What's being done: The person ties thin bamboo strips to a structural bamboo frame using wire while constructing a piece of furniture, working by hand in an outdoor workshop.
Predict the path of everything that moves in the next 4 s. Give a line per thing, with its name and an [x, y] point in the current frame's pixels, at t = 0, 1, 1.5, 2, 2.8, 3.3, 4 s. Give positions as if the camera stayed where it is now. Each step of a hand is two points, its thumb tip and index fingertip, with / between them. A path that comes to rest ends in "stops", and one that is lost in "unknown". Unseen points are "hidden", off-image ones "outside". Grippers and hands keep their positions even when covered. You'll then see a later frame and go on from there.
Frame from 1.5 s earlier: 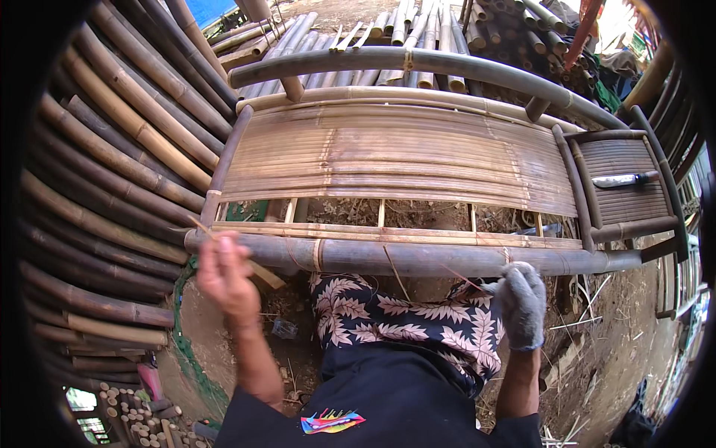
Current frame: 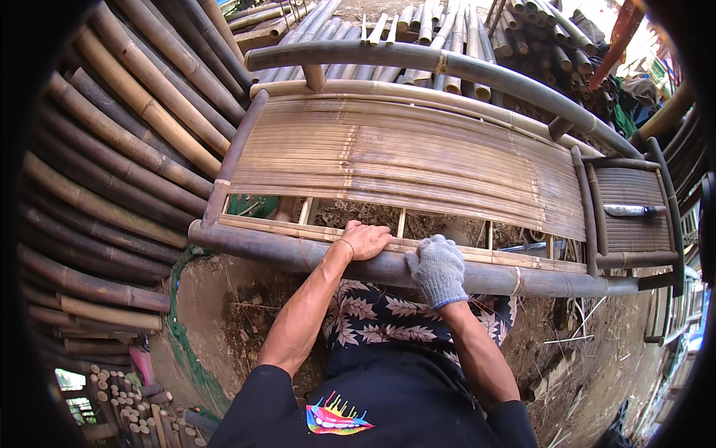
thin copper tying wire: [303, 255] [303, 255] [310, 262] [391, 257] [387, 266] [375, 253] [329, 276]
thin copper tying wire: [401, 244] [423, 268] hidden hidden hidden hidden hidden
left hand: [391, 238]/[386, 245] [398, 243]/[395, 251] [312, 274]/[314, 272] [364, 283]/[350, 226] [308, 230]/[306, 233] [287, 219]/[292, 206] [317, 238]/[329, 231]
right hand: [407, 255]/[423, 251] [440, 302]/[443, 300] [570, 291]/[586, 280] [441, 259]/[431, 252] [469, 231]/[467, 230] [461, 236]/[458, 238] [456, 242]/[453, 244]

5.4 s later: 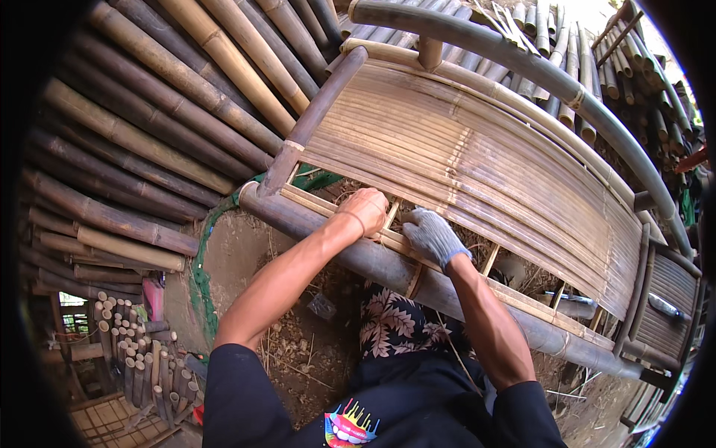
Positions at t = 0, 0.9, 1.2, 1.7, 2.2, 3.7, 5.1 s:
long thin bamboo slat: [464, 226] [464, 226] [464, 226] [464, 226] [464, 226] [523, 274] [434, 240]
thin copper tying wire: [389, 224] [483, 282] [354, 222] [324, 276] [266, 279] [331, 275] [331, 275]
left hand: [382, 215]/[377, 208] [443, 304]/[451, 288] [304, 250]/[324, 263] [270, 329]/[278, 334] [175, 283]/[184, 309] [425, 221]/[420, 218] [360, 187]/[352, 190]
right hand: [407, 227]/[407, 223] [595, 232]/[553, 253] [385, 234]/[406, 237] [417, 257]/[427, 215] [323, 268]/[334, 261] [577, 310]/[577, 313] [522, 289]/[530, 292]

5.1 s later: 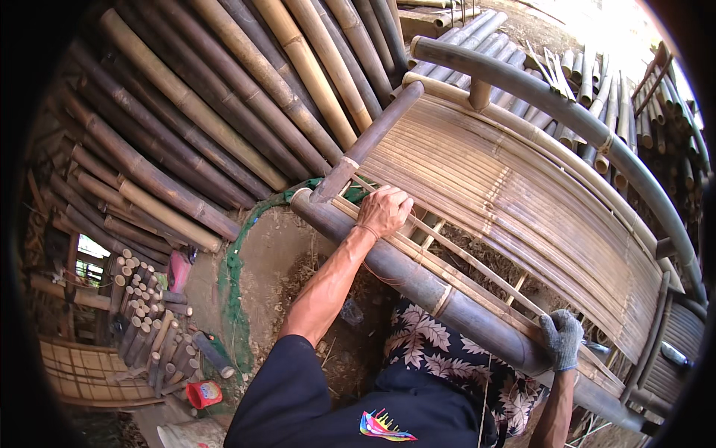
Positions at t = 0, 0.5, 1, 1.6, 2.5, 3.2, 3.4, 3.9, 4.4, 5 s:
long thin bamboo slat: [470, 259] [462, 267] [484, 282] stops
thin copper tying wire: [378, 272] [378, 272] [427, 253] [451, 238] [442, 253] [459, 347] [453, 340] [450, 239] [417, 287] [506, 346]
left hand: [411, 200]/[403, 202] [381, 203]/[376, 205] [430, 246]/[423, 246] [412, 219]/[411, 221] [435, 250]/[430, 256] [476, 400]/[469, 393] [454, 392]/[457, 378] [422, 234]/[425, 225] [421, 236]/[420, 237] [473, 255]/[470, 229]
right hand: [543, 317]/[550, 322] [543, 325]/[553, 333] [496, 307]/[534, 265] [548, 282]/[550, 287] [433, 264]/[440, 252] [539, 309]/[519, 314] [444, 269]/[446, 279] [535, 227]/[512, 250] [417, 325]/[425, 323] [511, 426]/[518, 420]

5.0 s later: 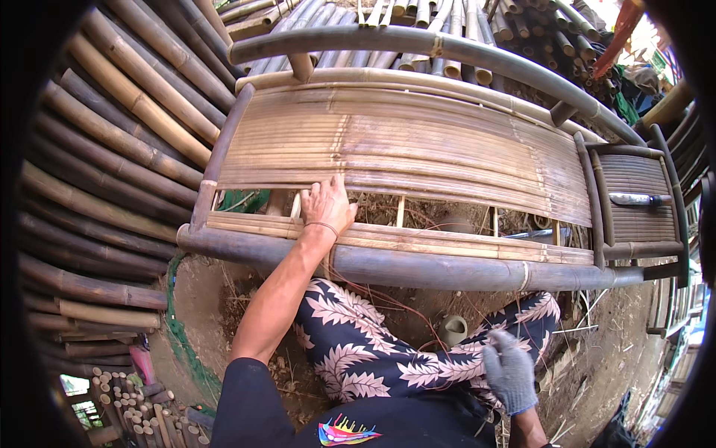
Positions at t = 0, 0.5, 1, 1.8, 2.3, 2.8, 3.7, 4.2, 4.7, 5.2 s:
thin copper tying wire: hidden [474, 325] [507, 297] [513, 294] [532, 309] [482, 296] [406, 220] [439, 273] [442, 293] [427, 233]
left hand: [350, 209]/[335, 187] [500, 418]/[520, 410] [417, 249]/[431, 233] [418, 269]/[420, 238] [396, 238]/[393, 237] [432, 274]/[419, 269] [395, 218]/[393, 216] [396, 215]/[394, 203] [457, 344]/[469, 336] [392, 230]/[385, 233]
right hand: [483, 348]/[489, 338] [466, 287]/[446, 272] [582, 366]/[576, 382] [551, 356]/[542, 361] [643, 371]/[644, 360] unknown

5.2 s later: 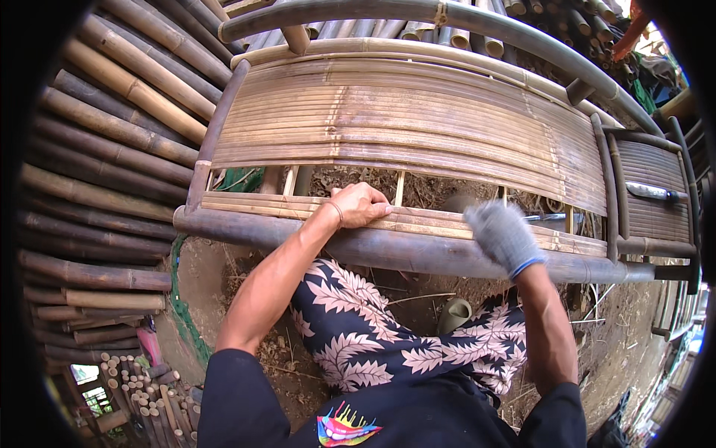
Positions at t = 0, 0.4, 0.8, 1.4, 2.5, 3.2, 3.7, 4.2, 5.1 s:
thin copper tying wire: [431, 213] [428, 260] [426, 294] stops
thin copper tying wire: hidden hidden [558, 259] [559, 256] [548, 253] [595, 249] [513, 213] [599, 293] [571, 232]
left hand: [394, 208]/[388, 210] [389, 209]/[384, 209] [500, 232]/[513, 230] [493, 237]/[497, 233] [499, 236]/[502, 232] [507, 180]/[503, 181] [474, 209]/[467, 206] [495, 198]/[484, 184] [528, 184]/[509, 192]
right hand: [470, 216]/[481, 235] [439, 298]/[444, 294] [538, 356]/[546, 347] [536, 229]/[536, 229] [526, 235]/[532, 236] [629, 272]/[623, 265] [489, 206]/[487, 209] [573, 322]/[574, 327] [516, 241]/[527, 239]

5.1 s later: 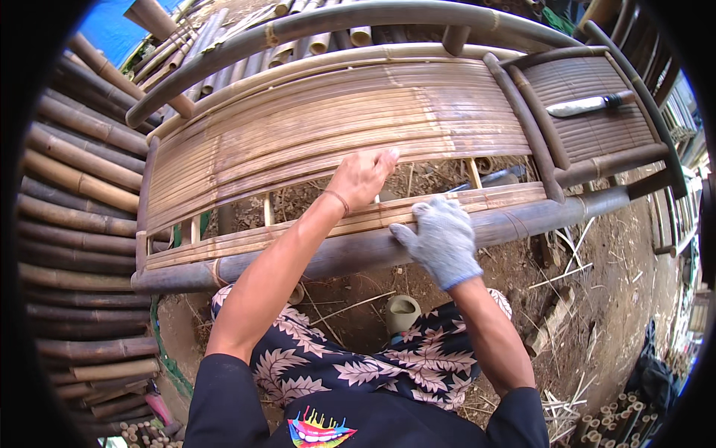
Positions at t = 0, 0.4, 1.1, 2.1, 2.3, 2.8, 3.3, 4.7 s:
thin copper tying wire: [401, 190] [371, 204] [395, 246] [454, 234] [454, 234] [454, 234] [454, 234] hidden
thin copper tying wire: [518, 224] [518, 224] [518, 224] [529, 176] [477, 177] [494, 184] [540, 244] [503, 207]
left hand: [397, 157]/[385, 174] [374, 204]/[365, 216] [378, 207]/[376, 214] [464, 164]/[470, 159] [444, 176]/[448, 182] [495, 180]/[492, 184] [449, 204]/[465, 189] [476, 195]/[465, 203]
right hand: [404, 222]/[421, 214] [414, 210]/[419, 235] [448, 287]/[460, 289] [609, 199]/[608, 199] [501, 171]/[506, 175] [498, 190]/[497, 182] [622, 307]/[626, 305] [531, 220]/[531, 228]

